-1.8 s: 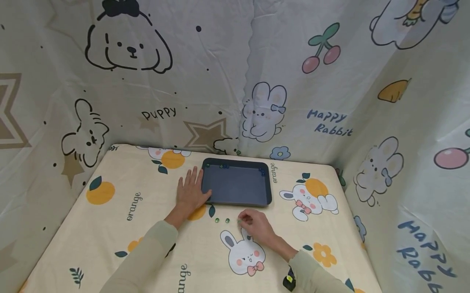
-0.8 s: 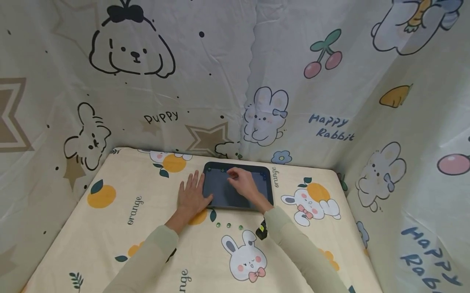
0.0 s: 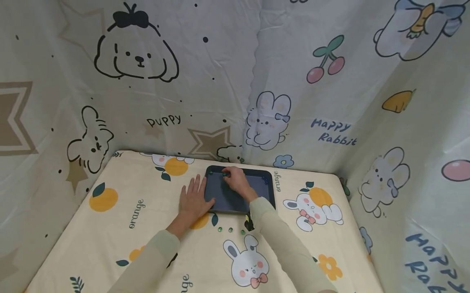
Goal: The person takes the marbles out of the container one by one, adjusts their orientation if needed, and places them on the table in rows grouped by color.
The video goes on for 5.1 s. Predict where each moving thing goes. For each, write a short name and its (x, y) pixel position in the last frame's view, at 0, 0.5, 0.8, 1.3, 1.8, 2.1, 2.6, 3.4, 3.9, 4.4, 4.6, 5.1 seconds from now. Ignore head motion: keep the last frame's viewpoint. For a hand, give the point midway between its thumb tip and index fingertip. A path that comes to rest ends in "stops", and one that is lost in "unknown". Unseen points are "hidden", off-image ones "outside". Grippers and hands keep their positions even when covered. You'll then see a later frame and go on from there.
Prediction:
green glass marble: (224, 173) (224, 173) (224, 173) (224, 173) (224, 173) (224, 173) (225, 174) (228, 175) (239, 176) (249, 187) (250, 195) (256, 213)
right hand: (223, 174) (225, 173) (224, 173) (223, 174) (223, 174) (223, 174) (224, 174) (227, 176) (238, 177) (248, 188) (249, 195) (254, 213)

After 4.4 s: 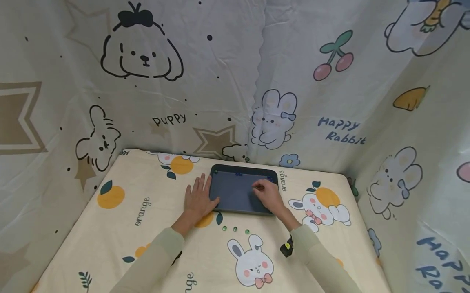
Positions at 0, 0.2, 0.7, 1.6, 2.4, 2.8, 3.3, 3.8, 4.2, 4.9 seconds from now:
green glass marble: (253, 186) (254, 194) (260, 213) (258, 230) stops
right hand: (253, 187) (254, 195) (258, 212) (257, 229) (257, 232) (257, 232) (257, 232) (257, 232) (258, 230) (253, 199)

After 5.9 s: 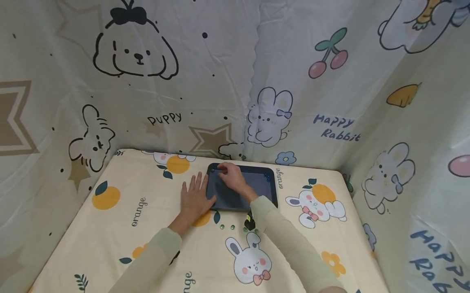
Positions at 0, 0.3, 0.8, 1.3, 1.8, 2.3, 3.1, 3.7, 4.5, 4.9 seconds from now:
green glass marble: (213, 170) (213, 170) (213, 170) (213, 170) (213, 171) (212, 171) (219, 173) (236, 175) (262, 206) (269, 218)
right hand: (218, 170) (215, 170) (212, 169) (211, 170) (211, 173) (211, 175) (219, 176) (235, 176) (260, 207) (267, 218)

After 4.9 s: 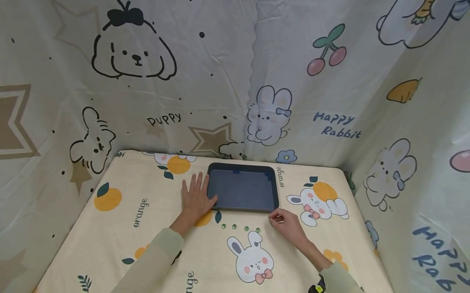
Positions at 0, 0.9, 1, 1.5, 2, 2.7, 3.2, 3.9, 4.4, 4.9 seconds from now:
green glass marble: (270, 216) (267, 228) (266, 229) stops
right hand: (268, 217) (266, 227) (266, 227) (265, 229) (265, 229) (265, 229) (268, 224) (267, 192) (262, 177) (263, 174)

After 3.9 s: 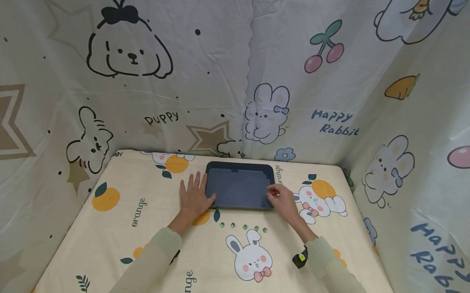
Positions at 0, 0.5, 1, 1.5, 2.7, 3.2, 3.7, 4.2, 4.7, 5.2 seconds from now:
blue glass marble: (267, 176) (266, 175) (265, 174) hidden (254, 179) (236, 200) (221, 226) (217, 239) stops
right hand: (266, 190) (261, 176) (261, 172) (264, 176) (252, 179) (234, 199) (220, 225) (217, 239) stops

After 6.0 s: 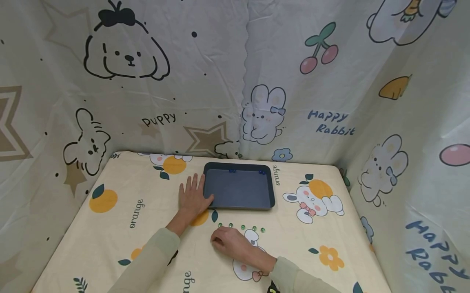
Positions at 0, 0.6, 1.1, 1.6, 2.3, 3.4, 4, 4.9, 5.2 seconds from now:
blue glass marble: (234, 171) (234, 171) (234, 171) (234, 171) (234, 171) (240, 171) (238, 170) (231, 212) (226, 226)
right hand: (212, 239) (217, 227) (235, 186) (235, 172) (232, 171) (239, 172) (237, 170) (230, 211) (226, 226)

